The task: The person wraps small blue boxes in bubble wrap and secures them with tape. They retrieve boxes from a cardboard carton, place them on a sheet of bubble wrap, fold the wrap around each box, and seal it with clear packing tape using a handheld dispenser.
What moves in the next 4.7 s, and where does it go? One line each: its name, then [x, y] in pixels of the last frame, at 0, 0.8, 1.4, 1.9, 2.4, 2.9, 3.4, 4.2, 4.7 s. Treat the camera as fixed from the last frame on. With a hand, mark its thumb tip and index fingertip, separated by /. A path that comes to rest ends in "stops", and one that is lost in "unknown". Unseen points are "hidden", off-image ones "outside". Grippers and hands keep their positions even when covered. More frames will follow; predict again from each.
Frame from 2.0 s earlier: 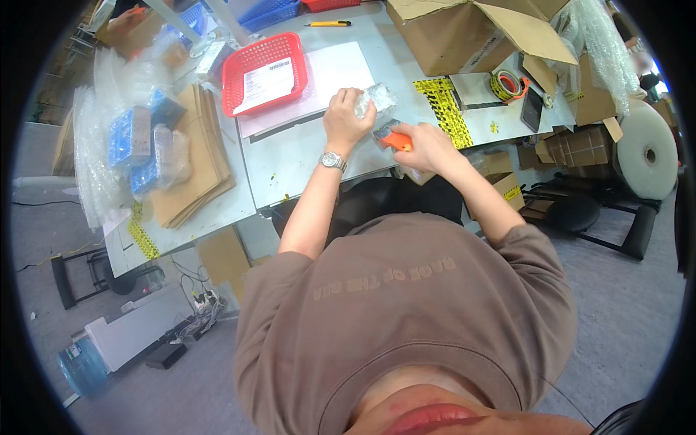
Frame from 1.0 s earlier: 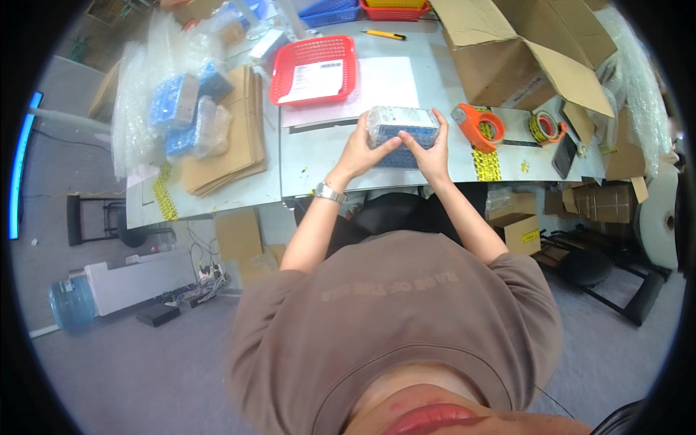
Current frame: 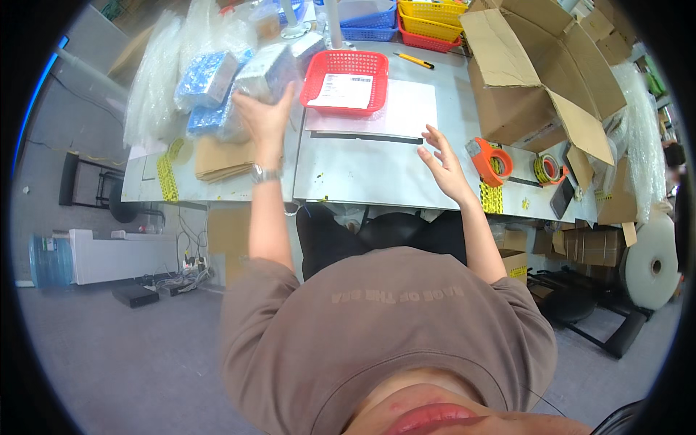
bubble-wrapped blue and white package: [264, 78] [283, 72] [290, 78] stops
red plastic basket with paper slip: [345, 82] [345, 82] [368, 78] [345, 82] [344, 89] [344, 89] [347, 87] [355, 90] [348, 95]
left hand: [290, 85]/[243, 86] [293, 66]/[284, 53] [338, 110]/[343, 94] [341, 119]/[329, 94] [330, 160]/[327, 147] [344, 161]/[342, 148] [349, 129]/[348, 112] [354, 128]/[358, 109] [367, 175]/[370, 161]
right hand: [418, 151]/[429, 126] [428, 180]/[428, 161] [428, 177]/[427, 159] [488, 177]/[454, 98] unknown

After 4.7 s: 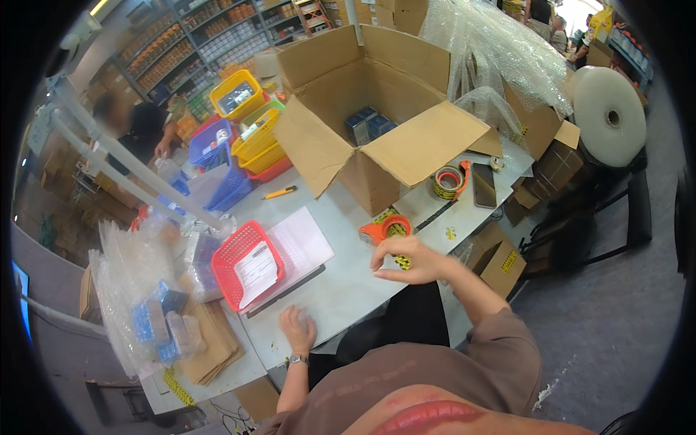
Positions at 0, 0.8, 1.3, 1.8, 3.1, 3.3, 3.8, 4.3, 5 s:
small blue box: hidden hidden hidden hidden [279, 200] [288, 286] [306, 279] [300, 280] [300, 280]
small blue box: hidden hidden hidden hidden [319, 187] [330, 270] [321, 251] stops
clear bubble wrap sheet: [492, 109] [492, 109] [492, 109] [492, 109] [492, 109] [492, 109] [492, 109] [492, 109] [520, 95]
left hand: [307, 318]/[300, 309] [310, 328]/[305, 323] [313, 333]/[307, 330] [311, 332]/[307, 329] [309, 303]/[276, 293] [313, 297]/[278, 277] [328, 288]/[297, 289] [324, 322]/[310, 313] [328, 317]/[325, 309]
right hand: [380, 274]/[378, 266] [378, 137]/[361, 120] [379, 135]/[361, 122] [369, 143]/[356, 121] [341, 166]/[289, 150] [323, 275]/[306, 245] [365, 294]/[358, 275] [490, 97]/[499, 100] [539, 93]/[536, 79]

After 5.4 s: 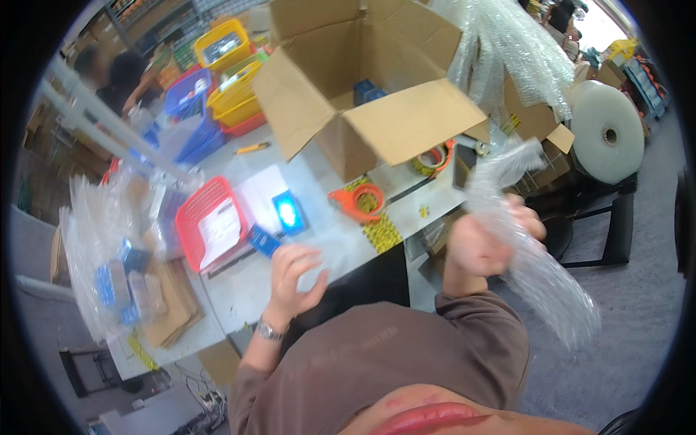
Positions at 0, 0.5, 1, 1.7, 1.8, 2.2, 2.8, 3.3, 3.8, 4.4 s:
orange dispenser with clear tape: [360, 202] [360, 202] [360, 202] [372, 197] [392, 195] [400, 200] stops
small blue box: [264, 241] [264, 241] [264, 241] [264, 241] [264, 241] [264, 241] [264, 241] [263, 235] [300, 192] hidden
small blue box: [288, 213] [288, 213] [288, 213] [288, 213] [288, 213] [288, 213] [314, 208] [319, 217] stops
clear bubble wrap sheet: [520, 239] [287, 240] [251, 252] [228, 292] [227, 293] [213, 295] [215, 303] [219, 301] [260, 282] [278, 221]
left hand: [323, 272]/[316, 259] [282, 284]/[249, 247] [231, 256]/[212, 241] [208, 310]/[182, 303] [208, 313]/[179, 306] [202, 310]/[167, 304] [204, 321]/[170, 315] [211, 321]/[180, 314] [259, 292]/[226, 263] [248, 176]/[227, 164]
right hand: [505, 261]/[527, 237] [292, 246]/[285, 231] [263, 189]/[249, 169] [381, 216]/[383, 202] [400, 214]/[401, 200] [309, 241]/[300, 217] [299, 231]/[306, 210] [277, 241]/[265, 217] [320, 194]/[300, 176] [329, 237]/[308, 185]

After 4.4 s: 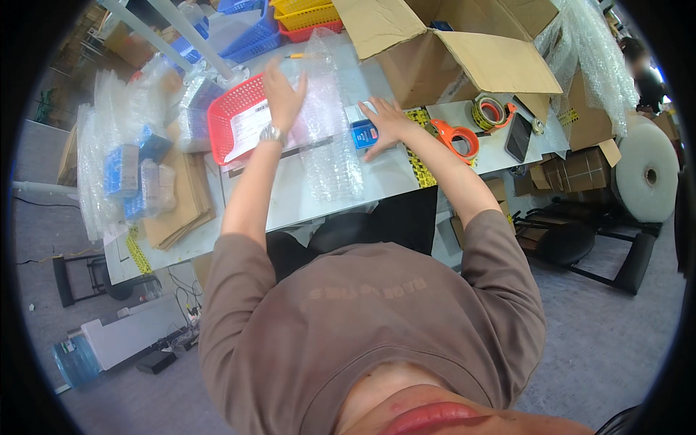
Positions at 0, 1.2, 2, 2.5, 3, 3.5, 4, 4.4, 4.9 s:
small blue box: [365, 134] [343, 161] [347, 168] [351, 168] [342, 171] [342, 171] [342, 171] [342, 171] [341, 156]
clear bubble wrap sheet: [326, 125] [325, 163] [325, 140] [325, 140] [325, 140] [325, 140] [339, 141] [338, 137] [338, 132]
left hand: [302, 75]/[283, 58] [381, 210]/[374, 199] [346, 185]/[320, 152] [345, 190]/[322, 160] [327, 152]/[320, 134] [318, 165]/[313, 151] [334, 217]/[335, 182] [338, 192]/[339, 162] [319, 148]/[322, 140]
right hand: [371, 159]/[361, 101] [362, 172]/[344, 116] [361, 183]/[360, 128] [366, 186]/[367, 139] [287, 250]/[277, 208] [321, 237]/[311, 210] [390, 202]/[374, 162] [376, 184]/[363, 157] [363, 133]/[357, 131]

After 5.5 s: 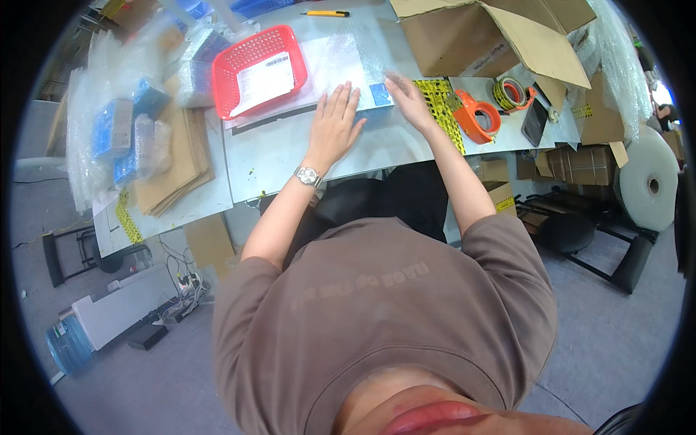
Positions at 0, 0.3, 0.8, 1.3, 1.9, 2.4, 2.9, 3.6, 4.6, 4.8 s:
small blue box: [375, 94] [372, 90] [370, 136] [368, 122] [372, 157] [371, 164] [373, 170] [365, 131] [366, 104] [366, 103]
small blue box: [375, 111] [370, 110] [366, 111] [364, 99] [364, 133] [363, 141] [364, 146] [360, 112] [374, 126] [374, 123]
clear bubble wrap sheet: [364, 85] [365, 86] [365, 101] [365, 99] [372, 125] [374, 127] [373, 129] [365, 117] [364, 113] [366, 111]
left hand: [364, 120]/[360, 91] [355, 112]/[357, 86] [352, 118]/[341, 92] [349, 97]/[328, 104] [339, 82]/[335, 87] [355, 95]/[363, 81] [361, 102]/[358, 77] [342, 103]/[346, 99] [373, 145]/[354, 94] [374, 141]/[353, 94]
right hand: [387, 82]/[387, 75] [378, 112]/[372, 78] [382, 122]/[376, 92] [369, 110]/[380, 70] [388, 167]/[363, 117] [385, 175]/[361, 123] [384, 183]/[363, 127] [371, 142]/[364, 94] [397, 133]/[399, 96] [463, 127]/[478, 106]

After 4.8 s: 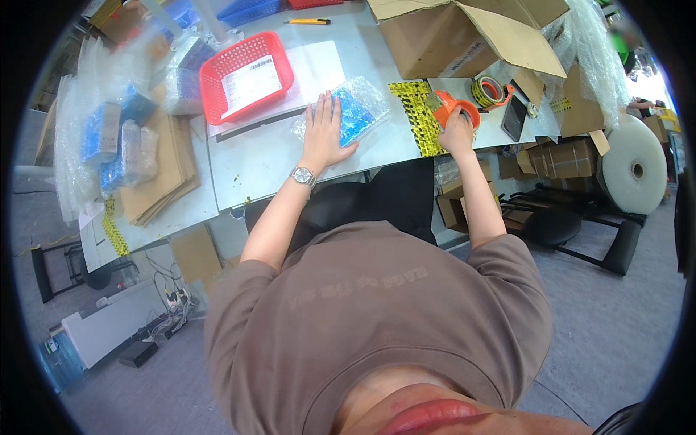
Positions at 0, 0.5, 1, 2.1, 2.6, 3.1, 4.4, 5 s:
orange dispenser with clear tape: [456, 112] [381, 119] [387, 147] [439, 104] [442, 110] [442, 110] [442, 110] [468, 126]
small blue box: [348, 105] [336, 104] [344, 105] [333, 106] [325, 123] [328, 131] [351, 130] [350, 141]
small blue box: [357, 124] [347, 123] [351, 125] [357, 118] [359, 121] [357, 128] [374, 124] [394, 139]
clear bubble wrap sheet: [348, 114] [340, 115] [345, 115] [342, 116] [341, 123] [343, 133] [365, 125] [370, 140]
left hand: [356, 144]/[335, 98] [352, 135]/[319, 87] [355, 142]/[328, 89] [373, 134]/[342, 91] [293, 114]/[305, 106] [327, 130]/[336, 109] [354, 125]/[354, 116] [402, 151]/[405, 142]
right hand: [444, 127]/[458, 106] [377, 121]/[372, 90] [384, 153]/[374, 126] [411, 122]/[417, 101] [379, 120]/[375, 114] [361, 125]/[357, 100] [412, 100]/[418, 85] [484, 136]/[469, 109]

